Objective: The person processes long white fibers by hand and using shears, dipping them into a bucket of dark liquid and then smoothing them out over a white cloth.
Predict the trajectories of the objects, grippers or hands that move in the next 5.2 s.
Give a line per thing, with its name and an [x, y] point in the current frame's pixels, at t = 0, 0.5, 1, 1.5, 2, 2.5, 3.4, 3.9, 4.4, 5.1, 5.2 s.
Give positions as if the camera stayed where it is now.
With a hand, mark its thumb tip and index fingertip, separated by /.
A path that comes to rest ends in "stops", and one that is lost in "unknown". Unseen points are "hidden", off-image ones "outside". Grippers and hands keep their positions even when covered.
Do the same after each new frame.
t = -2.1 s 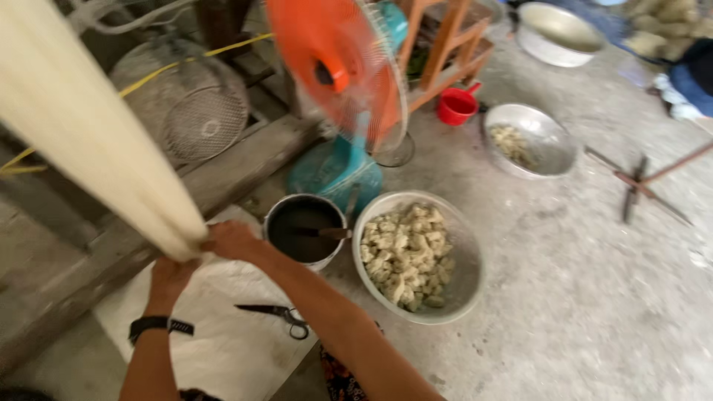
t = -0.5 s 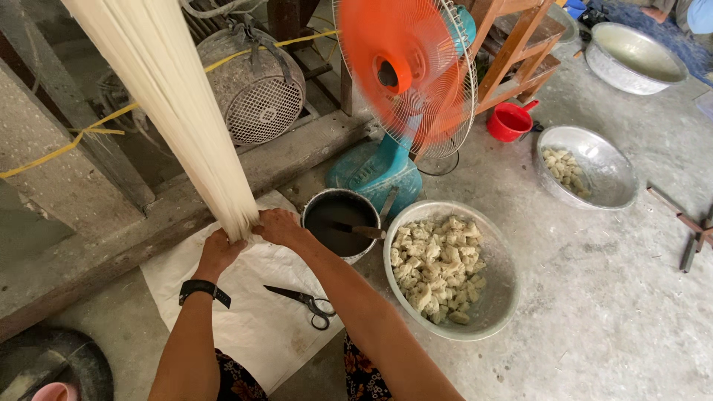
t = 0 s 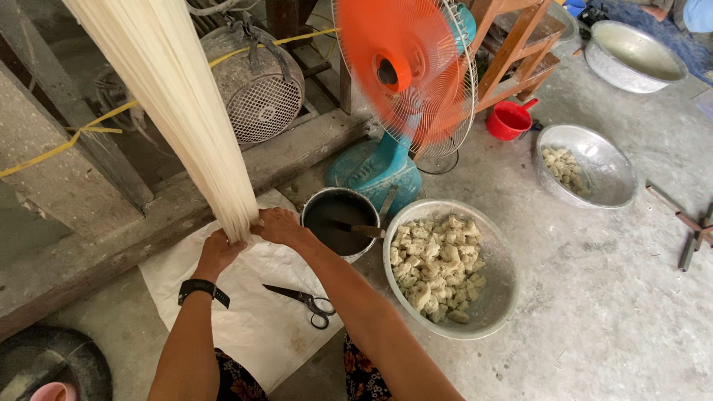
long bundle of white fibers: [175, 111] [173, 112] [171, 112] [172, 114] [179, 114] [179, 115] [187, 120] [195, 128] [198, 137] stops
left hand: [252, 240]/[245, 225] [254, 243]/[245, 228] [255, 246]/[247, 234] [258, 247]/[248, 236] [260, 250]/[247, 242] [262, 249]/[244, 242] [195, 187]/[202, 185] [177, 163]/[204, 146] [191, 165]/[207, 143] [217, 171]/[198, 153] [213, 172]/[197, 155]
right hand: [250, 229]/[262, 229] [243, 232]/[255, 221] [244, 236]/[258, 227] [243, 237]/[259, 226] [245, 240]/[262, 232] [247, 242]/[261, 232] [254, 247]/[263, 232] [266, 252]/[272, 243] [250, 142]/[242, 147] [224, 143]/[229, 143] [233, 140]/[236, 145]

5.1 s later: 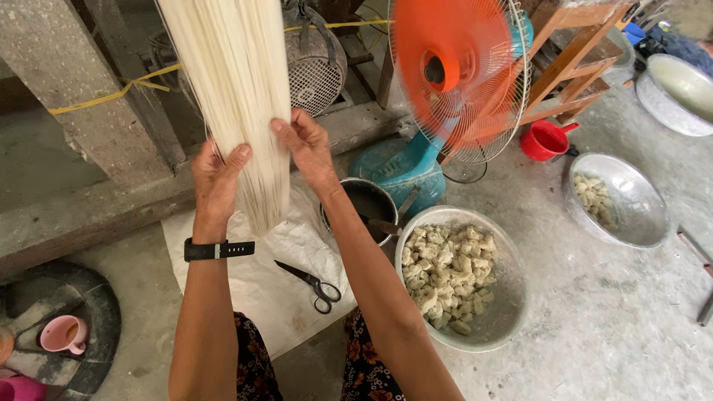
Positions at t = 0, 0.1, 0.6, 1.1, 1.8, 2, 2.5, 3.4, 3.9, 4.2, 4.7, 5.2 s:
long bundle of white fibers: [243, 106] [243, 106] [251, 110] [253, 112] [250, 114] [250, 115] [245, 116] [244, 119] [242, 120] [243, 121] stops
left hand: [257, 143]/[241, 123] [252, 143]/[240, 124] [248, 140]/[235, 126] [237, 139]/[232, 125] [257, 144]/[243, 131] [250, 140]/[236, 129] [250, 140]/[243, 135] [242, 136]/[233, 135] [225, 132]/[226, 136] [225, 131]/[230, 136] [236, 133]/[231, 136] [234, 131]/[229, 129]
right hand: [268, 117]/[272, 118] [276, 115]/[278, 121] [289, 108]/[286, 110] [288, 107]/[284, 108] [265, 117]/[263, 120] [268, 115]/[265, 120] [251, 128]/[255, 110] [254, 119]/[254, 112] [253, 121]/[256, 114] stops

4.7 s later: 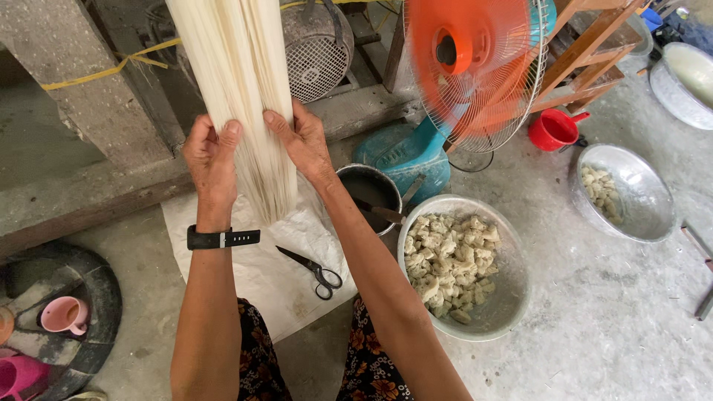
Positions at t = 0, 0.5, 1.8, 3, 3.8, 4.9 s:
long bundle of white fibers: [245, 102] [249, 103] outside [247, 24] [255, 64] [249, 88]
left hand: [237, 114]/[232, 117] [235, 112]/[230, 110] [220, 56]/[217, 54] [257, 105]/[244, 86] [273, 119]/[256, 107] [287, 131]/[268, 121]
right hand: [257, 106]/[258, 97] [258, 106]/[258, 94] [284, 70]/[280, 69] [281, 90]/[284, 83] [284, 102]/[285, 103] [275, 122]/[273, 125]

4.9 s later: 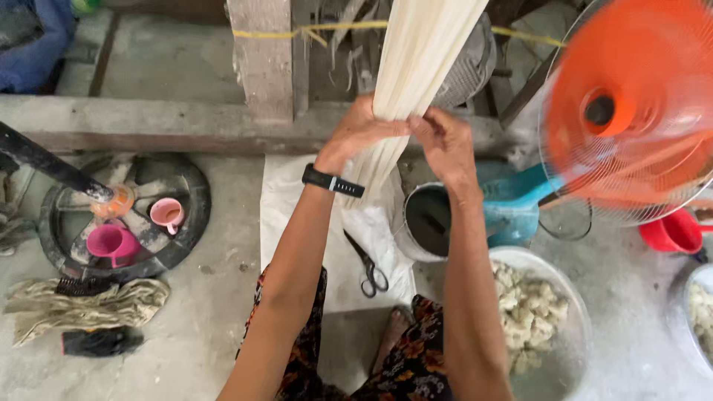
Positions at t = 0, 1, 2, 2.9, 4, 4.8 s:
long bundle of white fibers: [407, 84] [431, 93] [406, 110] [403, 107] [401, 118] [435, 71]
black metal shears: [368, 264] [368, 266] [379, 261] [448, 235] [453, 237] [484, 173]
left hand: [425, 132]/[409, 117] [431, 161]/[425, 141] [414, 141]/[419, 124] [421, 130]/[424, 118] [426, 122]/[428, 109] [426, 158]/[412, 148]
right hand: [413, 120]/[409, 122] [358, 295]/[367, 283] [386, 273]/[397, 277] [441, 264]/[444, 244] [454, 244]/[466, 255] [473, 227]/[497, 182]

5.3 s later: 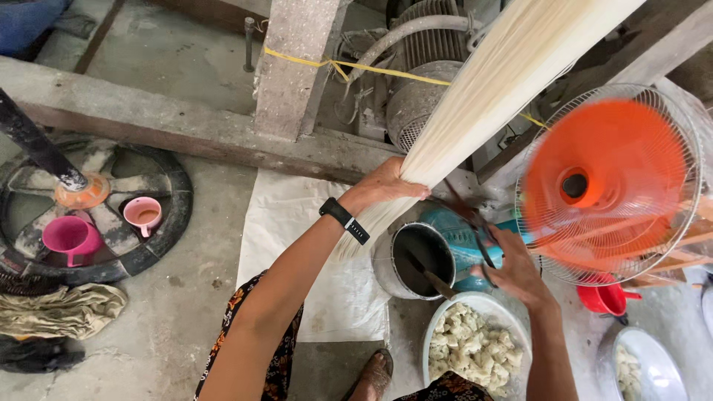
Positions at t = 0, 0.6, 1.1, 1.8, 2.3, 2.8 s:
long bundle of white fibers: [468, 117] [460, 122] [448, 137] [478, 100] [478, 100] hidden
black metal shears: [475, 222] [438, 189] [436, 193] [429, 268] [361, 352] [361, 352]
short bunch of white fibers: hidden hidden hidden [385, 221] [419, 238] [510, 333]
left hand: [436, 204]/[425, 193] [432, 213]/[420, 212] [429, 215]/[417, 215] [416, 231]/[406, 231] [450, 256]/[448, 238] [553, 375]/[563, 364]
right hand: [467, 278]/[485, 232] [443, 221]/[467, 196] [444, 227]/[470, 205] [397, 286]/[419, 295] [355, 337]/[361, 327] [471, 335]/[488, 315]

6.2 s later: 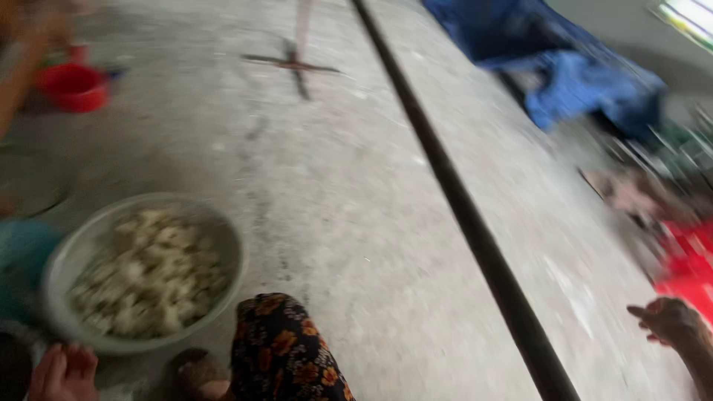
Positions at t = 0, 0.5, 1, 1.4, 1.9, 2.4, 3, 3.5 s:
right hand: [622, 310]/[639, 321] [220, 173]/[224, 153] outside outside outside outside outside outside

